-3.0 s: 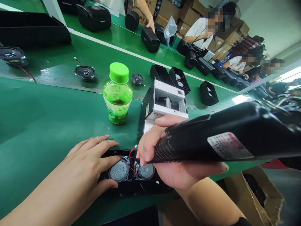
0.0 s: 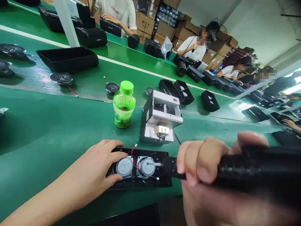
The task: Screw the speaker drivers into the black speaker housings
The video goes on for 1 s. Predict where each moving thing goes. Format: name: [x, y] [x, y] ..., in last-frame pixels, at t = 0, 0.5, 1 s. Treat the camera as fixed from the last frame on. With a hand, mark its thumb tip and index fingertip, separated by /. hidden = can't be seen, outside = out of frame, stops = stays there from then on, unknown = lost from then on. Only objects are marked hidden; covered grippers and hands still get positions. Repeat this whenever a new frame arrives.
black electric screwdriver: [245, 173] [190, 187] [169, 184]
right hand: outside/[238, 133] [183, 172]/[171, 166] [174, 170]/[153, 166]

